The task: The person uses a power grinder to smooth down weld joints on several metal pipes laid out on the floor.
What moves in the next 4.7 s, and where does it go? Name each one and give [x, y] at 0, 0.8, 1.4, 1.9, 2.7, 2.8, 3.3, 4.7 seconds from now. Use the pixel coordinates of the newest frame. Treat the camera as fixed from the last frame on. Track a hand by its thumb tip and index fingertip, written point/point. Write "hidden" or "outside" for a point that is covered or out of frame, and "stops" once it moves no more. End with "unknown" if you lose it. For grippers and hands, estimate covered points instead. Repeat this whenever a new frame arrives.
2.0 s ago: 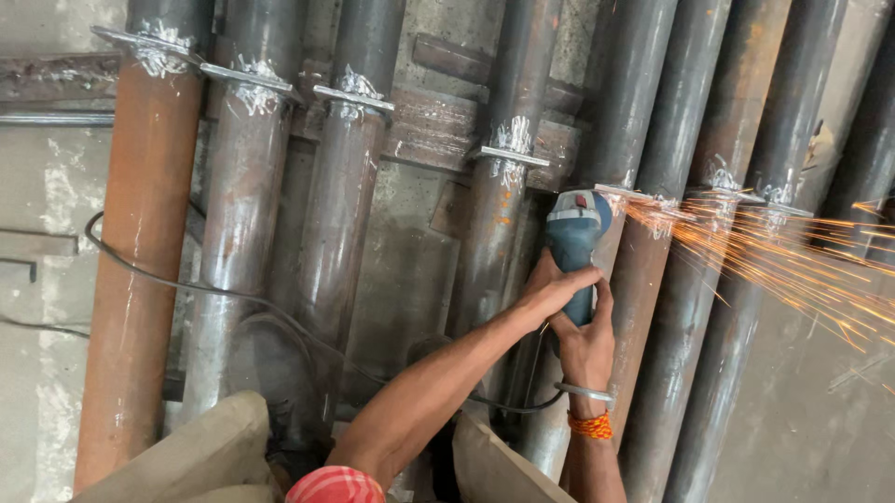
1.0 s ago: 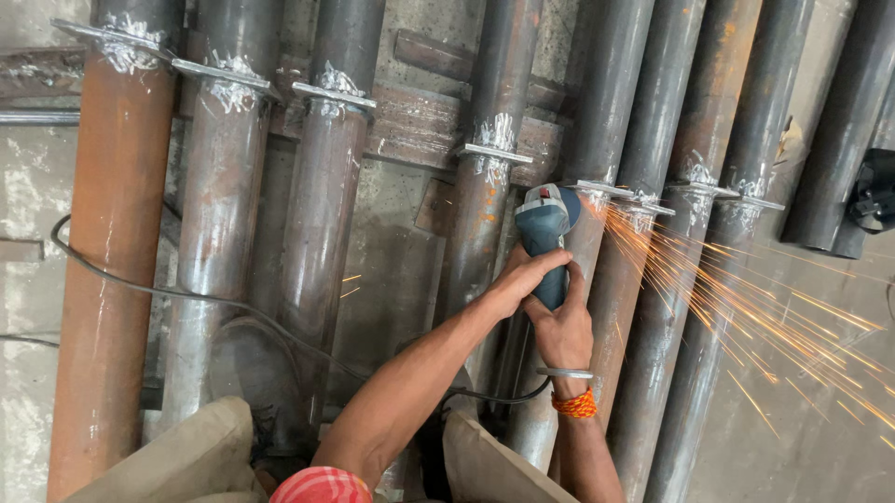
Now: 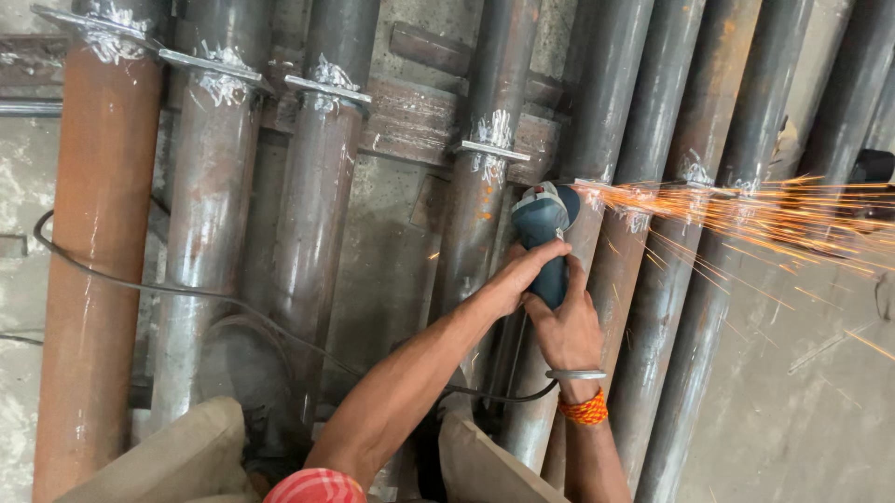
blue corded angle grinder: [543, 239] [600, 268] [560, 265] [476, 254] [427, 232] [434, 231] [495, 225] [454, 200]
left hand: [563, 244]/[561, 252] [622, 295]/[584, 273] [583, 289]/[553, 263] [496, 283]/[482, 235] [446, 258]/[411, 220] [454, 256]/[412, 228] [511, 257]/[469, 222] [478, 209]/[456, 173]
right hand: [528, 298]/[575, 257] [574, 333]/[623, 297] [537, 341]/[580, 305] [455, 337]/[498, 259] [401, 306]/[440, 248] [421, 307]/[445, 250] [491, 296]/[484, 262] [438, 262]/[479, 207]

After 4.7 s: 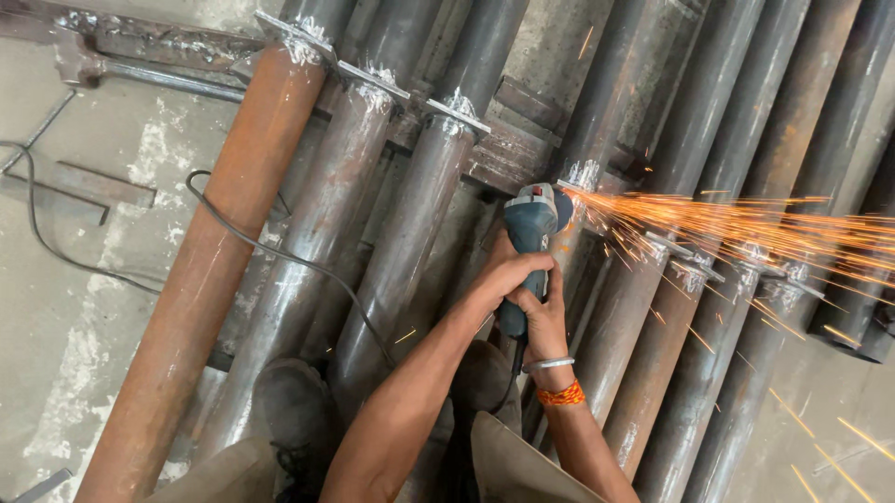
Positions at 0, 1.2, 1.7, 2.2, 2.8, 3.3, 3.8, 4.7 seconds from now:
blue corded angle grinder: [529, 246] [556, 242] [548, 237] [528, 238] [536, 234] [523, 223] [519, 226] [542, 225]
left hand: [549, 256]/[529, 227] [581, 260]/[536, 217] [566, 252]/[524, 218] [551, 244]/[549, 212] [560, 240]/[556, 224] [543, 221]/[542, 223] [548, 212]/[547, 212] [567, 221]/[569, 219]
right hand: [511, 292]/[547, 256] [546, 288]/[566, 255] [536, 281]/[564, 248] [518, 277]/[547, 244] [522, 278]/[551, 242] [506, 250]/[535, 225] [508, 241]/[517, 221] [526, 261]/[560, 231]

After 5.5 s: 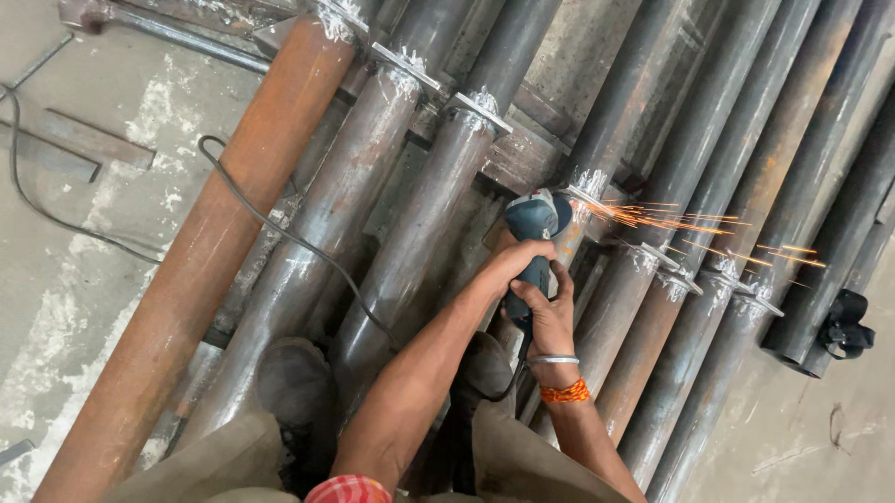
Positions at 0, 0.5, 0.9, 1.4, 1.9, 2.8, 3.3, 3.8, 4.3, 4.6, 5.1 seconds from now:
blue corded angle grinder: [531, 247] [534, 247] [547, 252] [546, 250] [550, 248] [545, 250] [544, 242] [540, 245] [542, 245] [530, 250] [510, 252]
left hand: [548, 248]/[544, 244] [556, 253]/[548, 244] [567, 254]/[545, 246] [570, 252]/[537, 247] [570, 252]/[565, 251] [565, 253]/[542, 243] [563, 242]/[557, 233] [559, 250]/[544, 240] [562, 249]/[534, 242] [548, 252]/[518, 238] [533, 250]/[525, 244]
right hand: [517, 286]/[550, 261] [524, 295]/[551, 264] [542, 303]/[566, 266] [552, 301]/[566, 261] [537, 292]/[567, 263] [541, 303]/[565, 263] [528, 284]/[559, 256] [534, 296]/[561, 260] [543, 303]/[562, 259] [526, 302]/[549, 264] [503, 290]/[530, 260]

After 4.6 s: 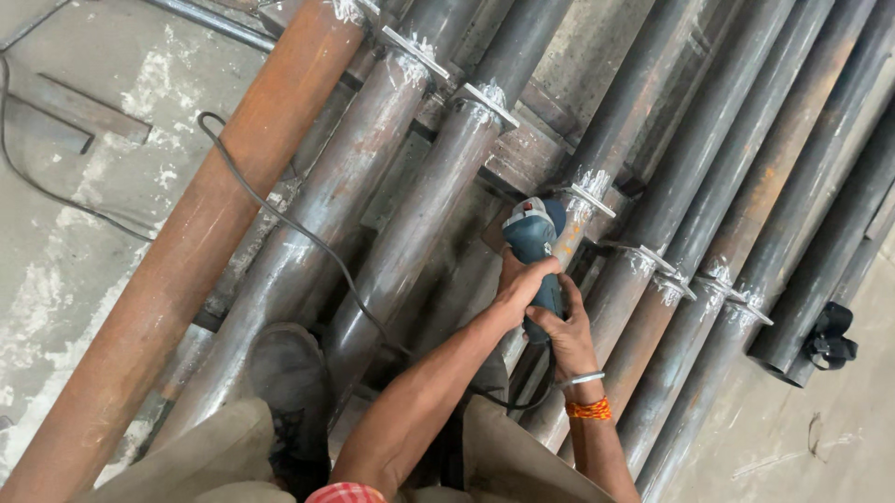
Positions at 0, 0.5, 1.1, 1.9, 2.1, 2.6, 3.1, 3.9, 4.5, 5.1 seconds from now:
blue corded angle grinder: [536, 258] [516, 260] [519, 250] [529, 248] [526, 249] [520, 249] [514, 252] [520, 266] [516, 264] [514, 263]
left hand: [554, 261]/[523, 245] [538, 258]/[530, 252] [537, 249]/[527, 226] [546, 251]/[540, 245] [544, 251]/[539, 240] [538, 251]/[533, 238] [530, 260]/[518, 254] [532, 264]/[521, 261] [528, 261]/[518, 262] [526, 260]/[519, 266]
right hand: [531, 311]/[554, 273] [508, 298]/[535, 268] [503, 279]/[537, 253] [513, 279]/[543, 255] [510, 279]/[540, 258] [509, 274]/[531, 254] [501, 290]/[530, 271] [513, 292]/[530, 277] stops

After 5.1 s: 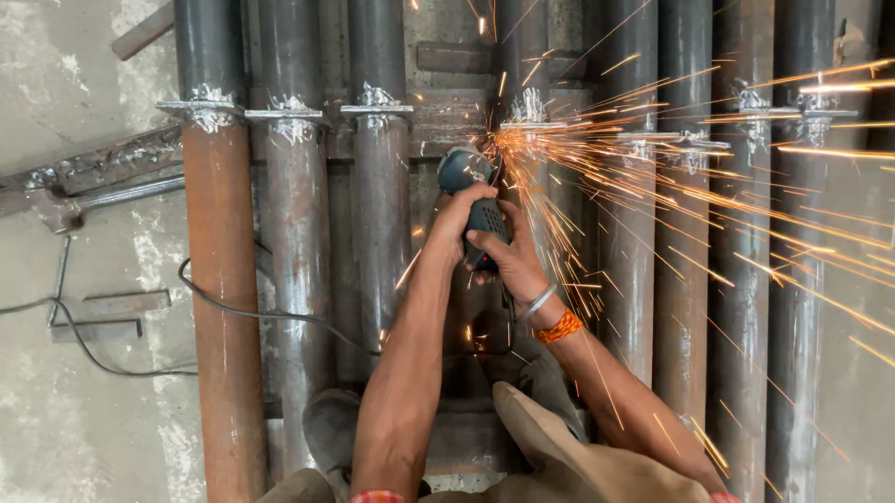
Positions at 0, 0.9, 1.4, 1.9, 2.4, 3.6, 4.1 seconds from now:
blue corded angle grinder: [475, 203] [483, 200] [411, 188] [75, 37] outside hidden outside
left hand: [492, 187]/[494, 195] [499, 189]/[499, 196] [426, 186]/[421, 169] outside outside [30, 78]/[112, 85] unknown
right hand: [472, 237]/[496, 202] [485, 237]/[507, 202] [514, 236]/[561, 202] [482, 249]/[543, 208] [485, 250]/[539, 213] [523, 277]/[592, 246] outside

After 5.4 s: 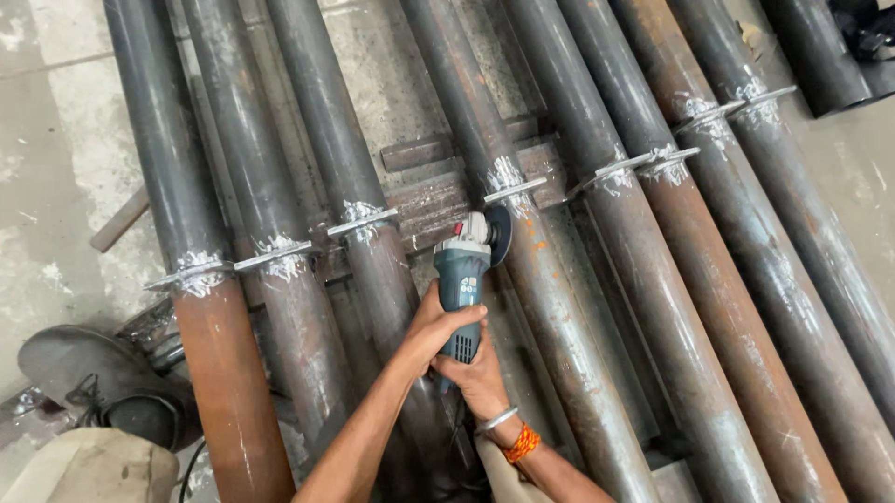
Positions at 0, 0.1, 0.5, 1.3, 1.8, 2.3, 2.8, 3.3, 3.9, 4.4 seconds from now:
blue corded angle grinder: [461, 286] [462, 277] [467, 263] [472, 273] [476, 272] [476, 272] [474, 268] [474, 263] [472, 272] [471, 264]
left hand: [480, 311]/[464, 287] [483, 300]/[463, 277] [485, 287]/[465, 262] [490, 282]/[473, 271] [495, 274]/[490, 272] [491, 269]/[487, 273] [494, 271]/[491, 275] [496, 267]/[486, 261] [493, 277]/[490, 276] [494, 271]/[475, 265]
right hand: [434, 356]/[453, 316] [433, 347]/[455, 309] [438, 329]/[458, 298] [462, 328]/[475, 311] [469, 315]/[475, 311] [465, 311]/[478, 304] [465, 309]/[476, 308] [464, 311]/[472, 307] stops

